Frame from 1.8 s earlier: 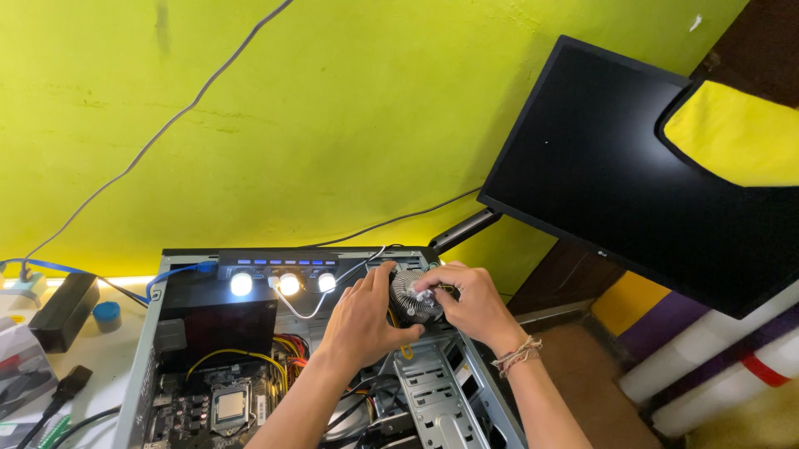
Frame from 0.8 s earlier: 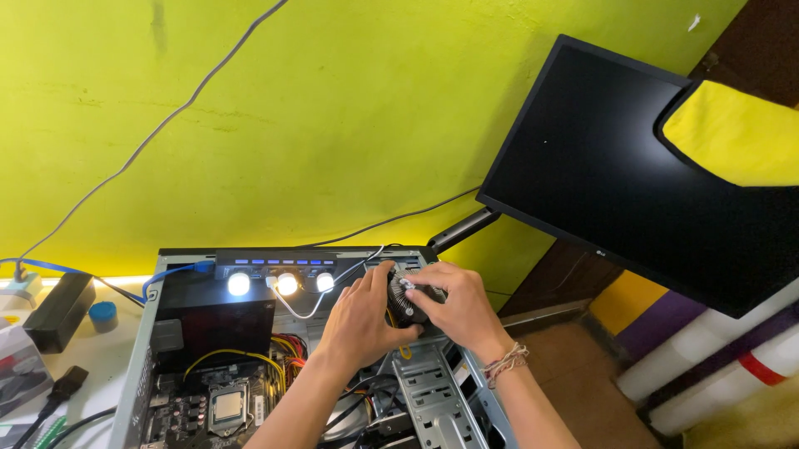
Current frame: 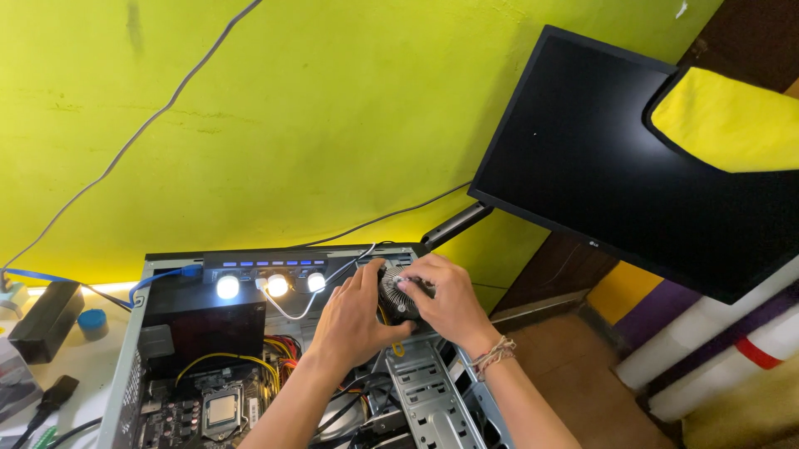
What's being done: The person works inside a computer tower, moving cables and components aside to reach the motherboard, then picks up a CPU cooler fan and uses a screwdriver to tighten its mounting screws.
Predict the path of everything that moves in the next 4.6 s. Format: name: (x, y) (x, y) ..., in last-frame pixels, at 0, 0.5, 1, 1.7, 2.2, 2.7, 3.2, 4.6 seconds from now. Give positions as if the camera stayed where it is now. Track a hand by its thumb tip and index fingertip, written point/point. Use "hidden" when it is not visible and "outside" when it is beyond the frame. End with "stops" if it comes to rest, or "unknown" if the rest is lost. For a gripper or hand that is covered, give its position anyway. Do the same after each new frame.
crumpled white tissue: (406, 281) (407, 284) (422, 269) (426, 262) (416, 276) (415, 276) (408, 283) (435, 262)
right hand: (405, 281)/(397, 276) (409, 288)/(408, 285) (425, 276)/(425, 273) (429, 264)/(427, 259) (423, 274)/(419, 267) (418, 283)/(419, 273) (413, 282)/(411, 285) (437, 270)/(437, 277)

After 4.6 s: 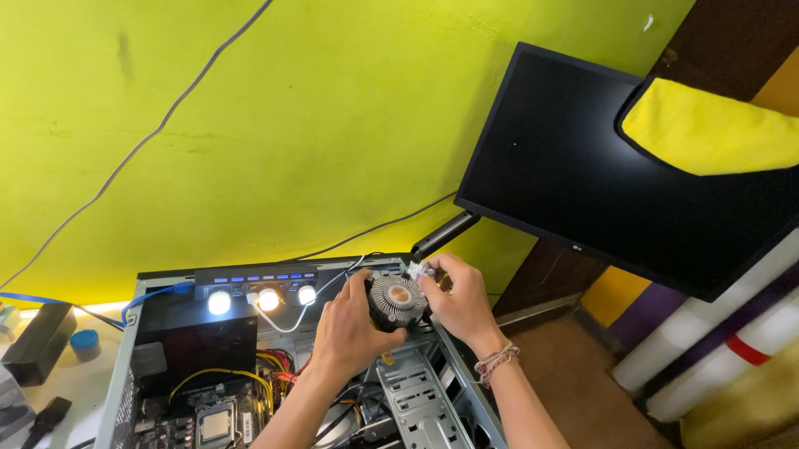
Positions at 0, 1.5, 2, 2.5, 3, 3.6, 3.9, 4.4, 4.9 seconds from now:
round finned CPU cooler: (397, 298) outside outside outside outside outside outside stops
crumpled white tissue: (419, 271) outside outside outside outside outside outside outside outside

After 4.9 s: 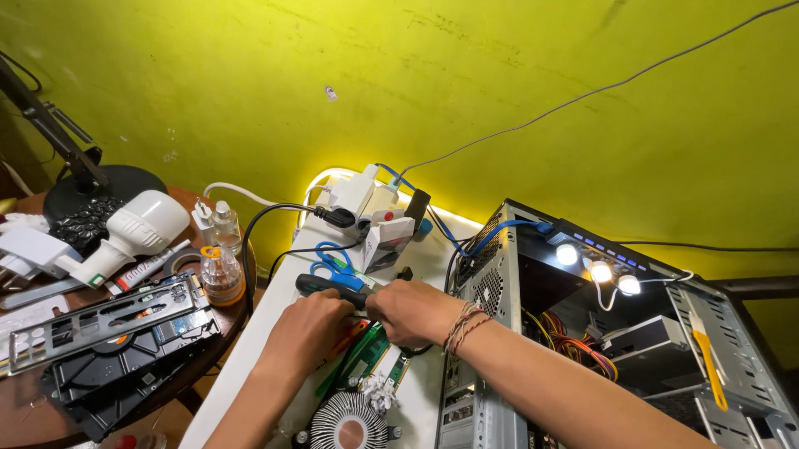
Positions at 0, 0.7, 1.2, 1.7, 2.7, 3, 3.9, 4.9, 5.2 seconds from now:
crumpled white tissue: (378, 392) (378, 392) (385, 389) (337, 419) (327, 406) (330, 406) (327, 418) (326, 420) (330, 410)
black tweezers: hidden hidden (430, 393) (395, 410) (359, 390) (364, 394) (365, 411) stops
left hand: (348, 320)/(338, 331) (338, 343)/(309, 351) (380, 413)/(368, 402) (319, 447)/(319, 437) (308, 418)/(313, 404) (316, 418)/(316, 404) (310, 430)/(321, 416) (308, 441)/(328, 418) (323, 429)/(331, 407)
right hand: (388, 315)/(384, 322) (346, 349)/(354, 347) (430, 402)/(423, 409) (385, 429)/(386, 428) (366, 389)/(372, 386) (372, 396)/(375, 389) (390, 403)/(393, 401) (384, 397)/(386, 406) (397, 396)/(394, 410)

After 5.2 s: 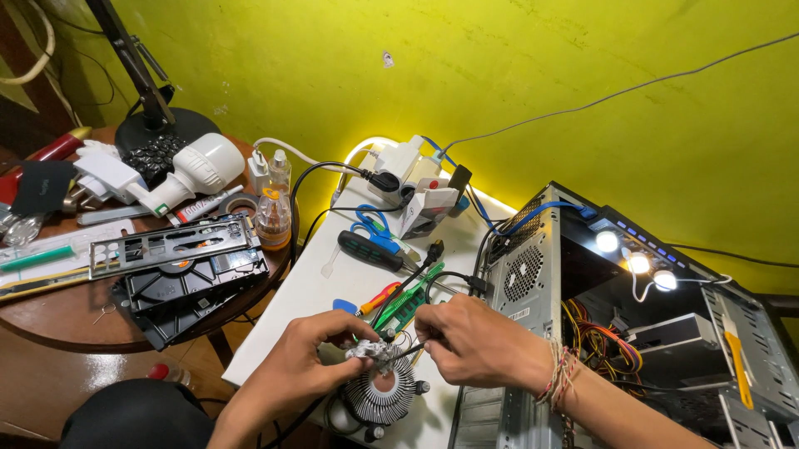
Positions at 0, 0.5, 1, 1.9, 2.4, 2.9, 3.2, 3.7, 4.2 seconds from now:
crumpled white tissue: (367, 352) (368, 351) (371, 356) (372, 358) (349, 357) (368, 371) stops
black tweezers: (407, 352) (406, 354) (406, 364) (425, 352) (418, 361) (413, 372) (411, 374) (409, 380) (407, 365)
left hand: (367, 362)/(375, 344) (366, 364)/(372, 344) (369, 367)/(375, 346) (367, 366)/(377, 347) (347, 360)/(359, 349) (368, 381)/(375, 363) (370, 376)/(377, 361) (374, 380)/(379, 363) (367, 383)/(375, 364)
right hand: (437, 341)/(433, 354) (430, 340)/(431, 352) (431, 353)/(437, 358) (451, 353)/(445, 348) (436, 361)/(464, 363) (427, 374)/(455, 376) (426, 376)/(453, 379) (419, 380)/(447, 384) (421, 364)/(451, 371)

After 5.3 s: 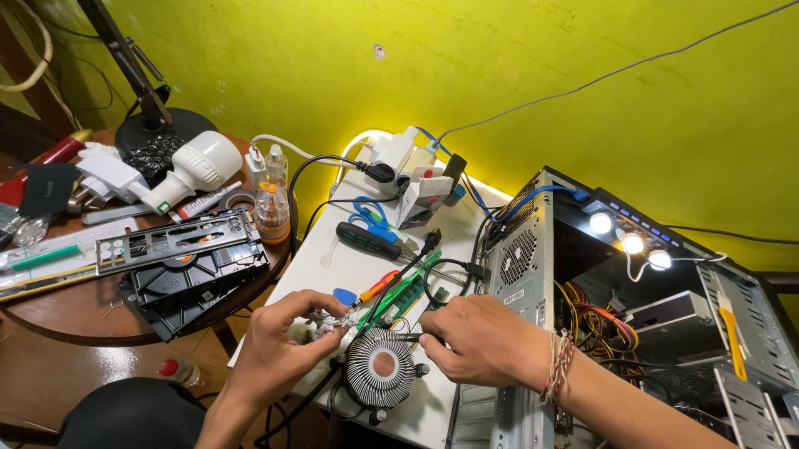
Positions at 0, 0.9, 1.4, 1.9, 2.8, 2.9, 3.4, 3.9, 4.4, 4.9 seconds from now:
crumpled white tissue: (330, 323) (324, 325) (273, 380) (306, 405) (376, 369) (384, 367) (394, 360) (382, 357) (395, 362) (394, 362)
black tweezers: (409, 338) (389, 336) (387, 362) (385, 396) (418, 368) (417, 367) (414, 370) (407, 372) (420, 372) (418, 377)
left hand: (344, 331)/(342, 317) (339, 330)/(339, 318) (290, 382)/(286, 369) (317, 414)/(312, 396) (402, 384)/(394, 363) (397, 387)/(399, 355) (375, 370)/(385, 357) (365, 370)/(374, 352) (379, 376)/(380, 364) (372, 374)/(377, 365)
right hand: (423, 338)/(457, 346) (397, 338)/(428, 345) (346, 405)/(389, 404) (391, 394)/(425, 394) (430, 366)/(465, 378) (433, 362)/(463, 376) (430, 367)/(451, 373) (422, 370)/(447, 377) (435, 369)/(468, 372) (432, 370)/(464, 375)

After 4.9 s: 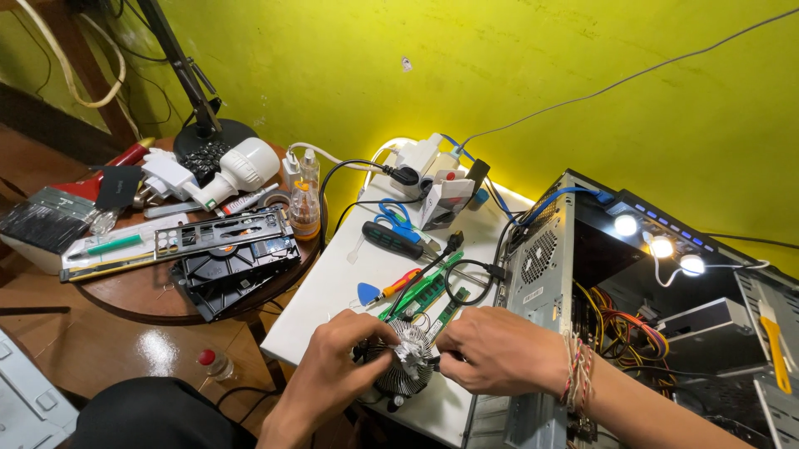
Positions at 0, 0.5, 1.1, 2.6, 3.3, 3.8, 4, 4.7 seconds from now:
black tweezers: (432, 360) (437, 353) (453, 335) (448, 347) (440, 348) stops
left hand: (389, 356)/(394, 347) (409, 364)/(405, 354) (414, 356)/(403, 354) (396, 350)/(394, 343) (404, 357)/(400, 338) (399, 357)/(406, 342) stops
right hand: (446, 355)/(476, 360) (451, 347)/(484, 356) (471, 329)/(502, 339) (464, 344)/(481, 353) (459, 342)/(481, 358) stops

